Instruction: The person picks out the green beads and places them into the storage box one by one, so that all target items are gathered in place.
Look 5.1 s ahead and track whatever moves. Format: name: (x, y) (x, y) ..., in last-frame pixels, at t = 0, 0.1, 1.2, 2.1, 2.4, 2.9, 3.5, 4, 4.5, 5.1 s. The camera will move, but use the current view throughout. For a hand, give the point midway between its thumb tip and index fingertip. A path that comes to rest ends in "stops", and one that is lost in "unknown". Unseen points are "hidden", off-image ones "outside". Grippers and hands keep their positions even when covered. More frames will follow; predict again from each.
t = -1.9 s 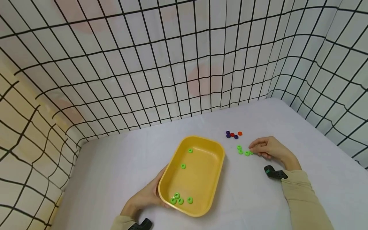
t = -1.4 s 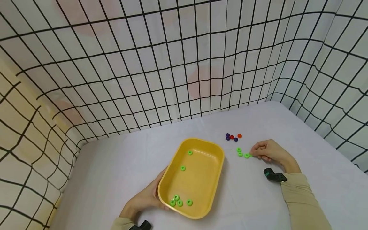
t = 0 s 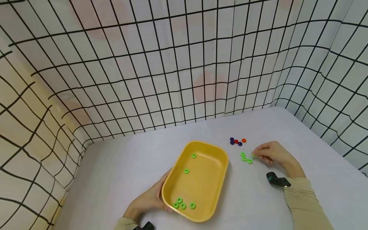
green ring bead: (253, 155) (249, 150) (185, 190) stops
right hand: (254, 153) (250, 148) (186, 188) (228, 138) (245, 145) (244, 152) (243, 155) (243, 154) (242, 154) (239, 158)

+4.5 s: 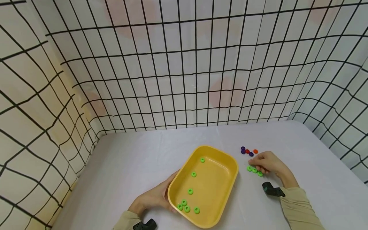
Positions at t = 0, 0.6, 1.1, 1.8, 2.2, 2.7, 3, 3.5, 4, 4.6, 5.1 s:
green ring bead: (250, 169) (248, 169) (246, 168) (218, 152) (188, 186) (193, 196) stops
right hand: (254, 164) (251, 168) (249, 166) (220, 153) (192, 183) (189, 187) (208, 160) (257, 161) (255, 168) stops

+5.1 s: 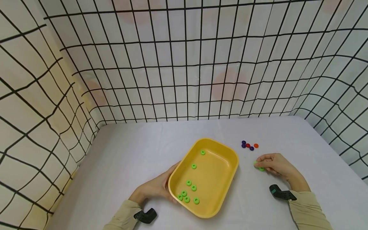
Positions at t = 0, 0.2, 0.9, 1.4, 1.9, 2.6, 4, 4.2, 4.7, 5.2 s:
green ring bead: (256, 163) (255, 164) (192, 175) (190, 184) (188, 193) stops
green ring bead: (262, 169) (262, 169) (262, 169) (262, 169) (262, 169) (262, 169) (262, 163) (262, 162) (214, 158) (210, 170)
right hand: (258, 163) (258, 163) (197, 174) (189, 191) (199, 166) (263, 162) (264, 162) (262, 159) (217, 160) (204, 183)

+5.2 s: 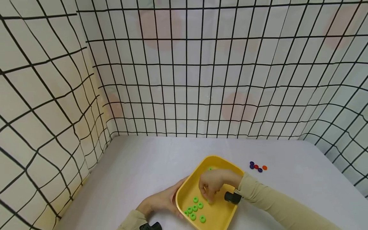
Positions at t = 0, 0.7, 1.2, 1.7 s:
green ring bead: (218, 186) (211, 202) stops

